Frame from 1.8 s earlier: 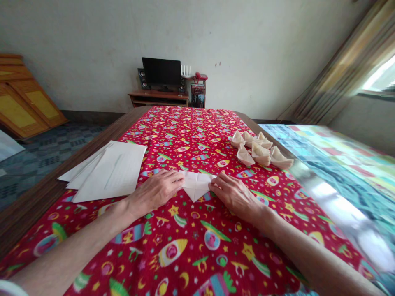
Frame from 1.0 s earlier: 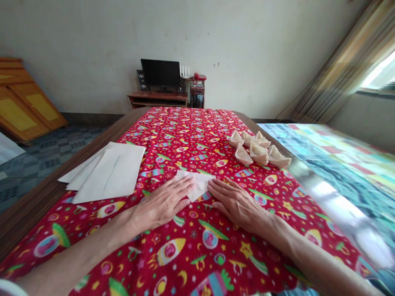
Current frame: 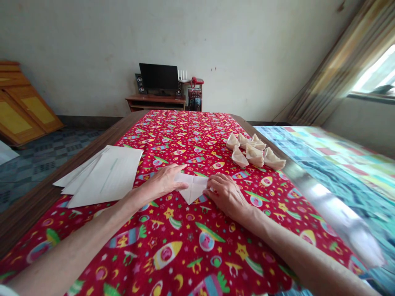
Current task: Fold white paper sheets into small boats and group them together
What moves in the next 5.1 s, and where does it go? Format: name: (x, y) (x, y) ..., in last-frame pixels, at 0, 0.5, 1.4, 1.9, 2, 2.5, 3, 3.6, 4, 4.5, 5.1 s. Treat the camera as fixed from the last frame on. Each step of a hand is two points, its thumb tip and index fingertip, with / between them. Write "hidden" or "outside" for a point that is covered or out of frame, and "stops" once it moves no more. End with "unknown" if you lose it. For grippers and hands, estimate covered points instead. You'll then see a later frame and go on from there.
left hand: (186, 184)/(186, 166) (185, 179)/(189, 161) (183, 193)/(186, 193) (183, 192)/(183, 195) (182, 191)/(181, 193) (182, 184)/(178, 190) (182, 184)/(175, 189) (182, 184)/(185, 180) (197, 204)/(206, 188) (194, 205)/(204, 189) (171, 196)/(180, 193)
right hand: (205, 191)/(207, 191) (205, 183)/(205, 180) (212, 192)/(210, 192) (209, 192)/(209, 195) (210, 191)/(211, 195) (210, 184)/(217, 192) (210, 183)/(217, 190) (210, 183)/(216, 190) (210, 184)/(216, 191) (209, 199)/(198, 193) (211, 195)/(207, 198)

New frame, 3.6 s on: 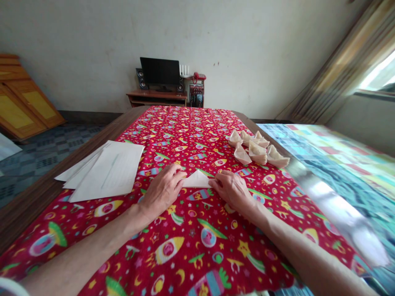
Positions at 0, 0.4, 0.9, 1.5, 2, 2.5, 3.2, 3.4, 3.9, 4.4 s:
folded white paper: (197, 180) (199, 178) (198, 178) (197, 180) (197, 179) (196, 176) (196, 175) (194, 169) (191, 170) (197, 176)
left hand: (184, 180)/(187, 176) (199, 200)/(209, 185) (196, 201)/(206, 186) (173, 192)/(182, 189) (187, 187)/(193, 178) (190, 180)/(194, 177) (187, 173)/(192, 170) (185, 170)/(183, 152) (193, 173)/(197, 172) (191, 177)/(195, 160)
right hand: (212, 180)/(218, 187) (213, 180)/(218, 188) (211, 195)/(200, 189) (214, 192)/(209, 195) (204, 185)/(209, 188) (199, 183)/(203, 184) (204, 179)/(204, 183) (205, 173)/(206, 177) (199, 178)/(201, 182) (207, 174)/(206, 177)

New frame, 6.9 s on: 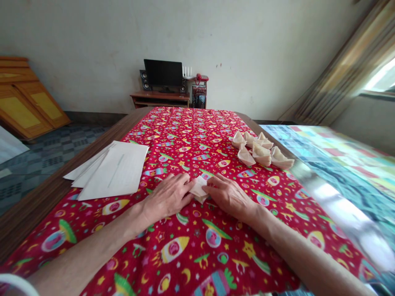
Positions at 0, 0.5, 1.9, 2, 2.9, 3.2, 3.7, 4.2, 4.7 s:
left hand: (193, 194)/(196, 185) (188, 192)/(189, 192) (192, 184)/(186, 188) (192, 184)/(186, 187) (195, 194)/(205, 190) (196, 194)/(205, 190) (194, 194)/(204, 191) (183, 194)/(200, 190) (174, 197)/(190, 191)
right hand: (207, 193)/(206, 193) (211, 192)/(207, 195) (209, 185)/(212, 189) (208, 185)/(211, 188) (217, 181)/(219, 187) (213, 188)/(214, 190) (216, 184)/(219, 190) (216, 198)/(208, 193) (217, 196)/(207, 187)

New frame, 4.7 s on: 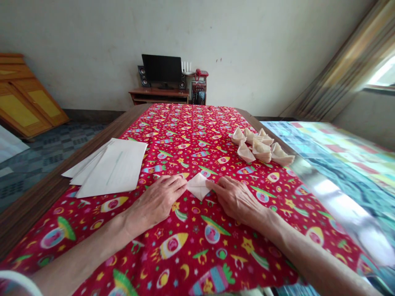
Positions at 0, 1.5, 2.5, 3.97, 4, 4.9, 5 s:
folded white paper: (199, 186) (204, 176) (194, 181) (192, 179) stops
left hand: (173, 194)/(189, 188) (191, 169)/(191, 161) (182, 185)/(192, 186) (185, 187)/(189, 182) (185, 186)/(189, 181) (184, 177)/(180, 183) (184, 177)/(180, 183)
right hand: (216, 192)/(206, 184) (208, 166)/(209, 171) (205, 182)/(201, 184) (198, 193)/(195, 188) (198, 192)/(195, 187) (199, 176)/(205, 180) (199, 177)/(206, 180)

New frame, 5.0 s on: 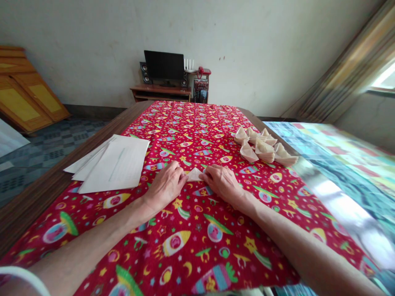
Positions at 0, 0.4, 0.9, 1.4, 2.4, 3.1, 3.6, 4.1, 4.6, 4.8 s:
left hand: (187, 175)/(182, 180) (195, 186)/(203, 175) (193, 190)/(201, 178) (186, 187)/(191, 182) (182, 176)/(184, 179) (194, 175)/(186, 181) (196, 178)/(188, 183) (193, 190)/(202, 175) (189, 197)/(201, 183) (185, 195)/(200, 184)
right hand: (202, 175)/(208, 179) (202, 175)/(208, 179) (203, 183)/(200, 184) (210, 185)/(211, 189) (211, 184)/(210, 187) (209, 185)/(208, 186) (209, 185)/(209, 186) (210, 185)/(209, 187) (205, 188)/(198, 183) (205, 189)/(202, 190)

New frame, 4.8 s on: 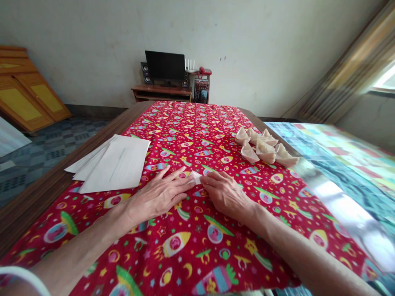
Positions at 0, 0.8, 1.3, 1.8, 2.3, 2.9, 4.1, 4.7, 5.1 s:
left hand: (186, 196)/(200, 184) (192, 184)/(195, 176) (197, 179)/(202, 167) (191, 172)/(195, 163) (194, 184)/(196, 186) (197, 190)/(201, 188) (191, 184)/(190, 188) (193, 182)/(190, 187) (189, 180)/(186, 183)
right hand: (206, 190)/(202, 190) (200, 183)/(201, 185) (201, 178)/(203, 181) (206, 177)/(200, 173) (208, 184)/(203, 181) (207, 188)/(207, 191) (205, 182)/(206, 184) stops

